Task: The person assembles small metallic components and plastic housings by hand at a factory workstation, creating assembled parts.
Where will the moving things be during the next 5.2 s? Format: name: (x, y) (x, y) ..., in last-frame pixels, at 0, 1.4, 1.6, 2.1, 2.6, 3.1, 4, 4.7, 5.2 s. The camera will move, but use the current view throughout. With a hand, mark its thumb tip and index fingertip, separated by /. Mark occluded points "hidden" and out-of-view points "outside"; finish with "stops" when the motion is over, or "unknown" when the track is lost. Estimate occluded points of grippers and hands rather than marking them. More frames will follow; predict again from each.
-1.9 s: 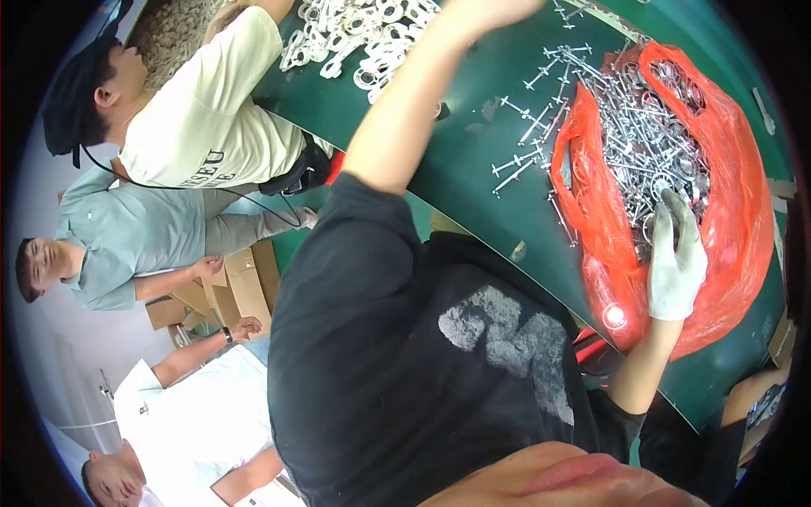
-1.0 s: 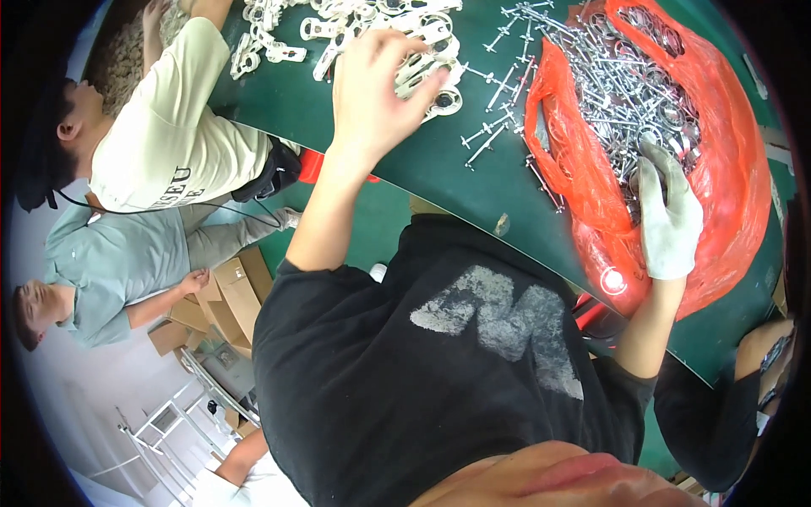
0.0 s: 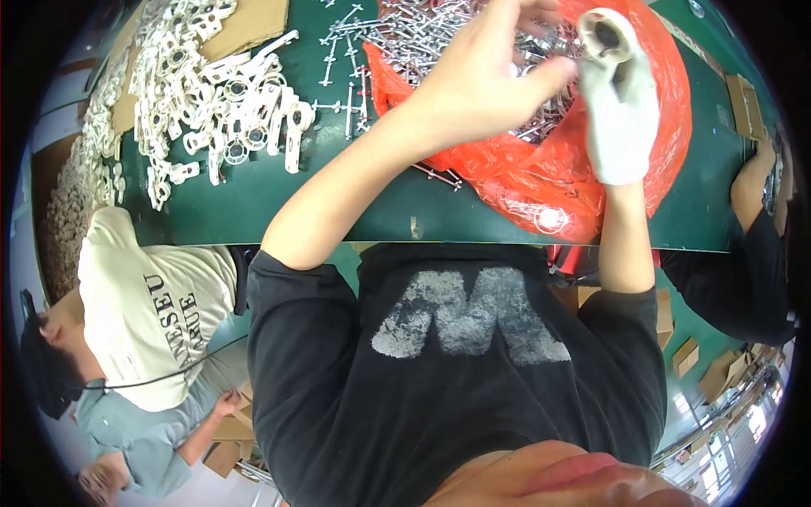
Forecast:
white plastic housing: (610, 44) (544, 110) (544, 107) (544, 110) (542, 131) (519, 98) hidden hidden hidden
round chrome cap: hidden (524, 89) (519, 83) (521, 94) (518, 102) (515, 110) hidden hidden hidden
white plastic housing: hidden hidden hidden hidden hidden hidden hidden (498, 90) (579, 45)
left hand: (561, 61)/(555, 10) (521, 115)/(559, 53) (526, 112)/(551, 56) (506, 110)/(551, 68) (511, 134)/(573, 93) (524, 106)/(542, 86) (268, 44)/(266, 39) (487, 55)/(501, 35) (510, 98)/(527, 67)
right hand: (586, 53)/(595, 16) (529, 124)/(524, 105) (528, 123)/(521, 104) (525, 121)/(528, 107) (520, 137)/(516, 122) (502, 128)/(510, 108) (526, 94)/(520, 65) (515, 88)/(517, 23) (569, 59)/(586, 39)

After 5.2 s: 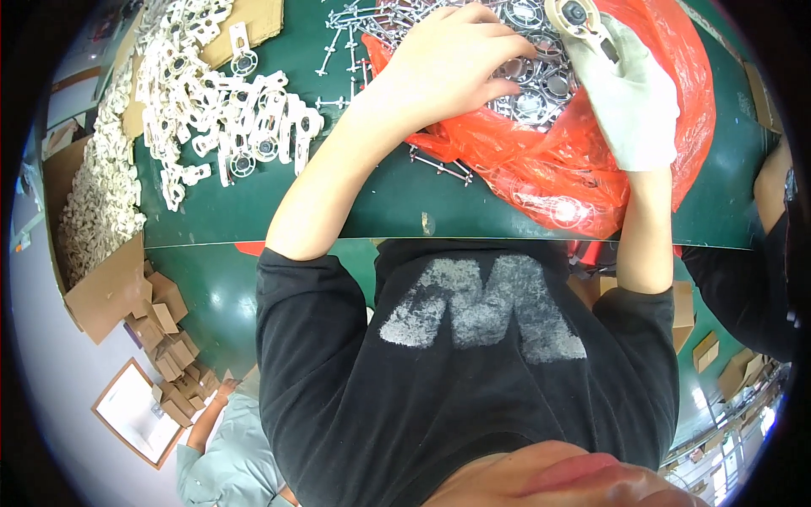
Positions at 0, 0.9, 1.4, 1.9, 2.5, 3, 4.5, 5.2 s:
white plastic housing: (584, 25) (541, 81) (535, 85) outside hidden hidden hidden hidden
round chrome cap: hidden (513, 66) (533, 99) hidden hidden hidden hidden hidden
white plastic housing: (242, 49) (242, 49) (242, 49) (242, 49) (235, 64) (559, 35) (521, 86) (534, 84)
left hand: (514, 84)/(530, 50) (526, 101)/(523, 39) (538, 123)/(551, 56) outside (250, 66)/(227, 67) (526, 55)/(487, 35) (504, 71)/(494, 41) (512, 101)/(497, 43)
right hand: (574, 40)/(592, 19) (532, 96)/(538, 57) (514, 118)/(522, 96) (542, 76)/(544, 40) (529, 84)/(524, 54) (575, 60)/(582, 18) unknown

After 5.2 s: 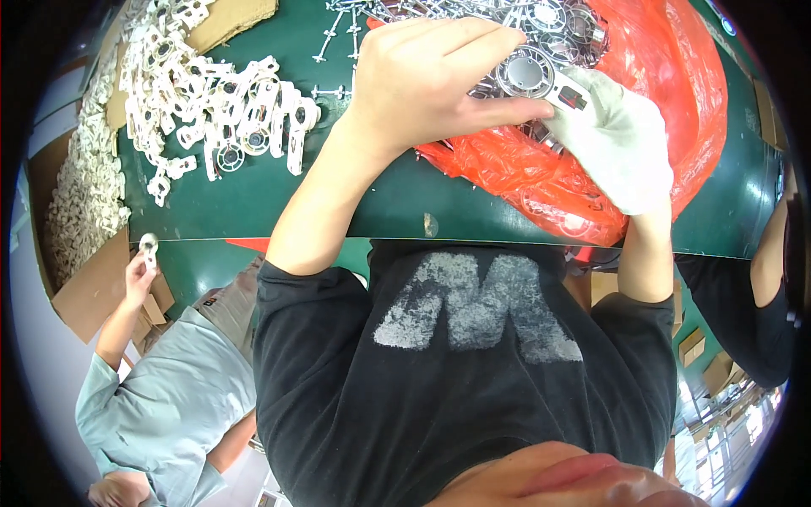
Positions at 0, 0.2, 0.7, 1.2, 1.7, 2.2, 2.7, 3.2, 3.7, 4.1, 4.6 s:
white plastic housing: (558, 89) (559, 91) (554, 102) (563, 111) hidden hidden hidden hidden hidden hidden hidden
round chrome cap: (525, 72) (526, 75) (548, 121) hidden hidden hidden hidden hidden hidden hidden hidden
white plastic housing: hidden hidden hidden hidden hidden (308, 109) (553, 44) (617, 22) (572, 67) (570, 74) (589, 112)
round chrome cap: hidden hidden hidden hidden hidden hidden hidden hidden (552, 46) (549, 56) (565, 81)
left hand: (527, 102)/(519, 40) (527, 100)/(525, 40) (553, 137)/(584, 81) (574, 134)/(597, 105) outside (315, 122)/(306, 89) (571, 33)/(497, 14) (539, 15)/outside (560, 47)/(575, 19) (554, 96)/(590, 43) (553, 115)/(602, 58)
right hand: (550, 111)/(547, 84) (547, 107)/(548, 79) (532, 132)/(522, 93) (530, 130)/(532, 103) (545, 91)/(541, 51) (537, 100)/(530, 61) (537, 76)/(568, 13) (599, 33)/(620, 13) (546, 74)/(561, 41) (546, 81)/(557, 48) (589, 119)/(567, 78)

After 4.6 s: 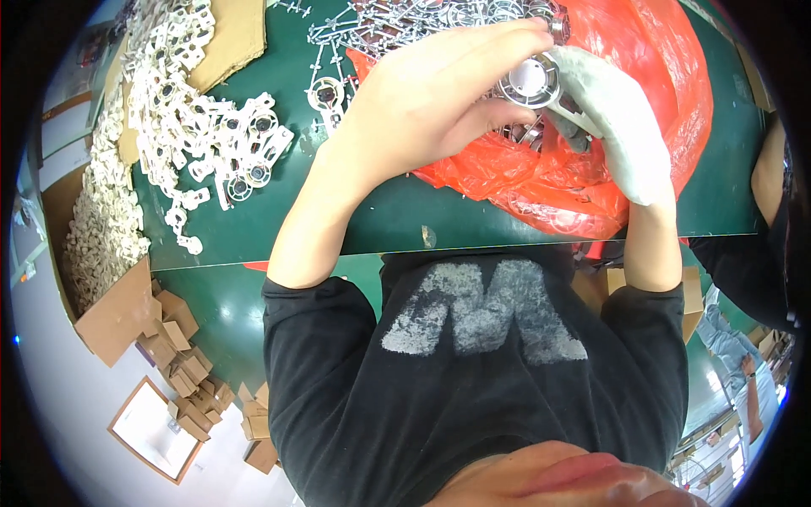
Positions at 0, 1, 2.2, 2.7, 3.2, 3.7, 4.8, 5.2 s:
white plastic housing: (560, 105) (537, 85) hidden hidden hidden hidden hidden hidden
round chrome cap: (527, 79) (535, 101) hidden hidden hidden hidden hidden hidden
white plastic housing: (328, 104) (328, 104) (367, 64) (619, 16) (558, 72) (544, 93) (516, 88) hidden
round chrome cap: hidden hidden hidden hidden (542, 61) (518, 77) hidden hidden
left hand: (524, 114)/(555, 48) (542, 116)/(570, 60) (326, 25)/(319, 15) (500, 35)/(488, 9) (521, 81)/(522, 61) (515, 99)/(530, 51) (526, 101)/(542, 72) outside
right hand: (565, 113)/(539, 76) (516, 116)/(508, 95) (503, 115)/(490, 51) (593, 26)/(598, 23) (544, 74)/(545, 61) (532, 99)/(532, 69) (496, 120)/(500, 85) (531, 90)/(519, 55)

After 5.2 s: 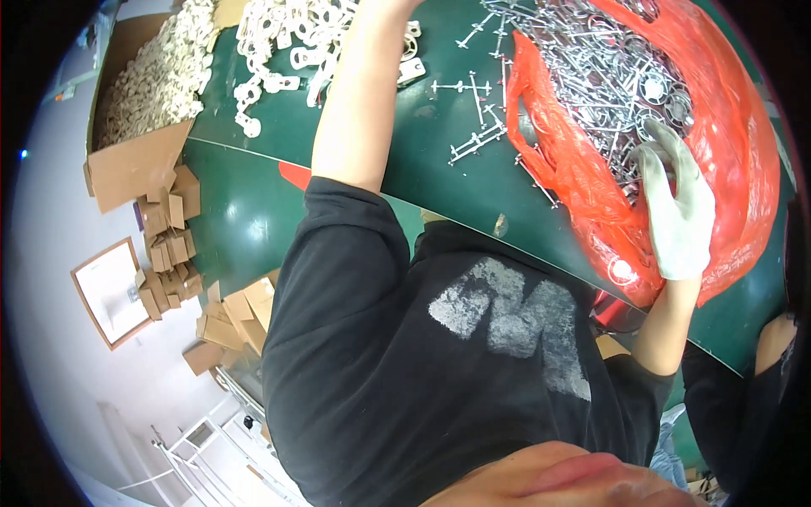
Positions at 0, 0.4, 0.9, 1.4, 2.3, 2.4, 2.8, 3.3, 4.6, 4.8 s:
white plastic housing: hidden (410, 69) (469, 18) (763, 167) (656, 156) (655, 155) (658, 165) (640, 173) hidden hidden
round chrome cap: hidden hidden hidden (671, 105) (643, 135) (641, 136) (644, 143) (634, 183) hidden hidden
white plastic housing: hidden hidden hidden hidden hidden hidden hidden hidden (358, 41) (464, 28)
left hand: outside (412, 74)/(406, 55) (472, 40)/(461, 24) (661, 110)/(685, 103) (624, 149)/(639, 140) (626, 150)/(643, 139) (629, 160)/(671, 129) (631, 206)/(677, 171) (373, 53)/(348, 26) (453, 56)/(451, 7)
right hand: (647, 156)/(649, 123) (640, 158)/(645, 128) (626, 165)/(619, 138) (748, 168)/(733, 136) (641, 155)/(655, 131) (642, 155)/(656, 131) (644, 159)/(661, 128) (614, 186)/(613, 152) (633, 161)/(631, 132) (632, 164)/(647, 107)

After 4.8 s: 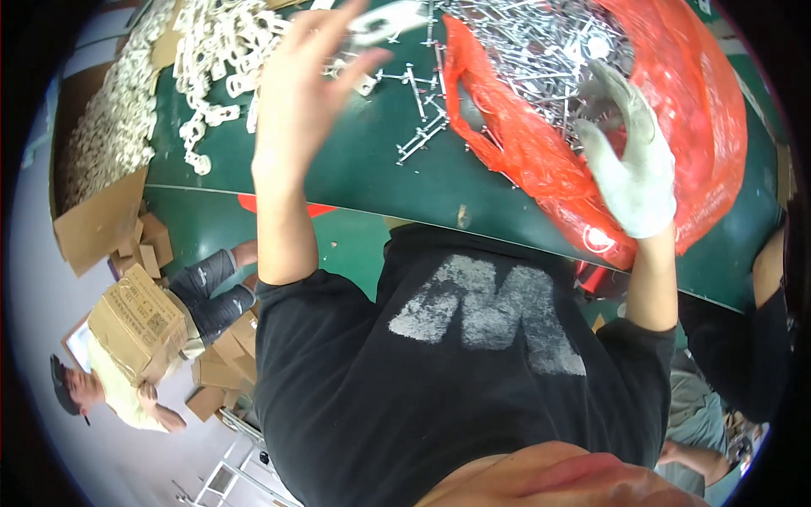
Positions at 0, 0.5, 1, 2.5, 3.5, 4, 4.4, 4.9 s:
white plastic housing: (384, 22) (702, 75) (650, 69) (613, 106) (622, 111) (627, 127) (599, 149) hidden
round chrome cap: hidden hidden hidden (592, 82) (601, 83) (617, 147) (596, 163) hidden
left hand: (378, 53)/(366, 4) (590, 101)/(602, 66) (565, 30)/(584, 6) (578, 100)/(618, 60) (593, 117)/(620, 64) (592, 162)/(664, 88) (605, 178)/(633, 145) outside
right hand: (587, 127)/(593, 64) (693, 94)/(708, 78) (646, 89)/(663, 69) (595, 115)/(603, 80) (601, 120)/(617, 77) (586, 158)/(581, 123) (570, 164)/(578, 143) (571, 138)/(574, 100)

